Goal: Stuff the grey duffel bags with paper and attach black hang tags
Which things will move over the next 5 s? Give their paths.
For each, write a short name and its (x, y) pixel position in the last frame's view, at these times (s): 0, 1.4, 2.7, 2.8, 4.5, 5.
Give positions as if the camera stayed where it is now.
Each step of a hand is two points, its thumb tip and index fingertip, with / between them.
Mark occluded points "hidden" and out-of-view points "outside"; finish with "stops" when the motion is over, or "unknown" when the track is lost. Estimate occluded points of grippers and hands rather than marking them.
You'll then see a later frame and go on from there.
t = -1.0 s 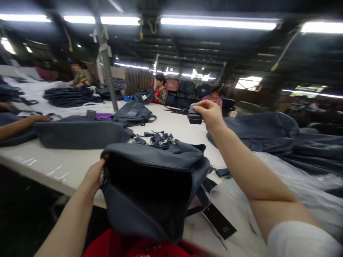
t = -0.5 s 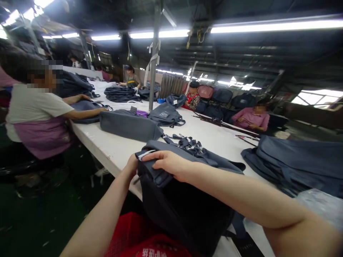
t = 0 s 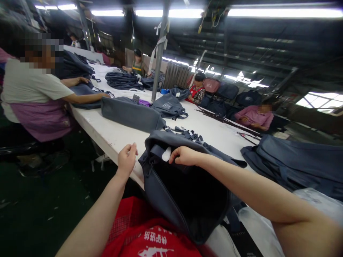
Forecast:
grey duffel bag: (188, 189) (192, 184) (192, 189) (192, 189) (226, 162) (219, 161)
folded grey shoulder strap: (160, 152) hidden (163, 179) (164, 178) hidden hidden
left hand: (136, 145)/(137, 155) (144, 161)/(143, 159) (170, 147)/(162, 132) (171, 140)/(165, 136) unknown
right hand: (177, 162)/(169, 163) (150, 160)/(154, 165) (174, 198)/(170, 171) (177, 201)/(171, 171) (230, 186)/(228, 177) unknown

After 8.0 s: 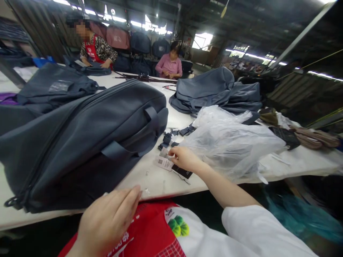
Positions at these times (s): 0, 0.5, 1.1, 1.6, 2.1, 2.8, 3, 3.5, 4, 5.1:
black hang tag bunch: (178, 168) (177, 168) (175, 164) (177, 163) (179, 164) (179, 176) (181, 179) (189, 184) (191, 190) hidden
left hand: (133, 194)/(139, 186) (111, 133)/(105, 121) (163, 171)/(167, 158) (169, 175)/(165, 165) (169, 165)/(170, 165) (167, 169)/(172, 162) (167, 171)/(169, 162) (178, 184)/(180, 175) (190, 185)/(185, 186) unknown
right hand: (171, 159)/(169, 155) (176, 163)/(177, 162) (178, 171)/(177, 168) (178, 171)/(177, 170) (183, 167)/(182, 167) (186, 159)/(185, 161) (184, 160)/(184, 163) (188, 156)/(187, 157) (197, 152)/(194, 153) (166, 168)/(167, 161)

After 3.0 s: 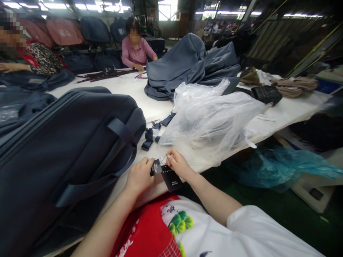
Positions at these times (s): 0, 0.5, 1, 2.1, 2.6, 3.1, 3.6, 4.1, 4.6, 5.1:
grey duffel bag: (67, 164) (67, 164) (67, 164) (67, 164) (67, 164) (67, 164) (90, 156) (71, 169) (58, 170) (62, 166)
black hang tag bunch: (168, 176) (174, 181) (172, 190) hidden (129, 183) (117, 228) outside outside (29, 251) (46, 201)
left hand: (153, 172)/(154, 161) (164, 184)/(166, 173) (172, 184)/(170, 185) unknown
right hand: (167, 156)/(168, 158) (166, 152)/(167, 152) (168, 148)/(169, 149) (150, 170)/(150, 161) (134, 166)/(133, 170) (112, 180)/(122, 182) (92, 185)/(93, 181) (10, 221)/outside (8, 235)/outside outside

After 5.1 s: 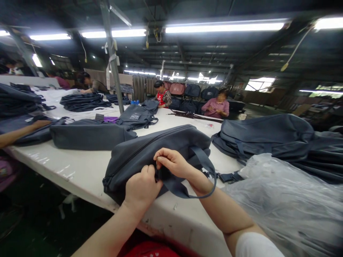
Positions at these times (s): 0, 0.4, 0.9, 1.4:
black hang tag bunch: (158, 173) (143, 175) (144, 175) (147, 177)
small white paper packets: (133, 183) (130, 178) (132, 175) (134, 179)
left hand: (157, 176)/(152, 175) (145, 154)/(146, 163) (150, 157)/(146, 159) (150, 158)/(148, 160)
right hand: (159, 157)/(155, 159) (168, 165)/(168, 168) (145, 208)/(145, 184) (145, 219)/(142, 190)

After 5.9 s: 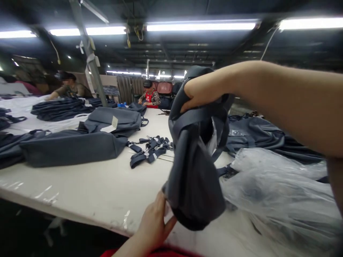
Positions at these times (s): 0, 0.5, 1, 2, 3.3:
grey duffel bag: (197, 153) (161, 165) (155, 168) (155, 182) (164, 180)
small white paper packets: hidden (115, 183) (117, 166) (121, 158) (148, 126)
left hand: (170, 217)/(170, 191) (134, 182)/(109, 167) (131, 176)/(128, 150) (137, 153)/(132, 158) (160, 132)/(160, 125)

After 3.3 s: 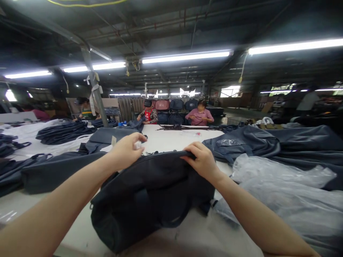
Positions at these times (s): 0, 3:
grey duffel bag: (153, 196) (144, 196)
left hand: (148, 150)/(149, 143) (103, 212)/(93, 193)
right hand: (181, 157)/(182, 156) (205, 160)/(206, 161)

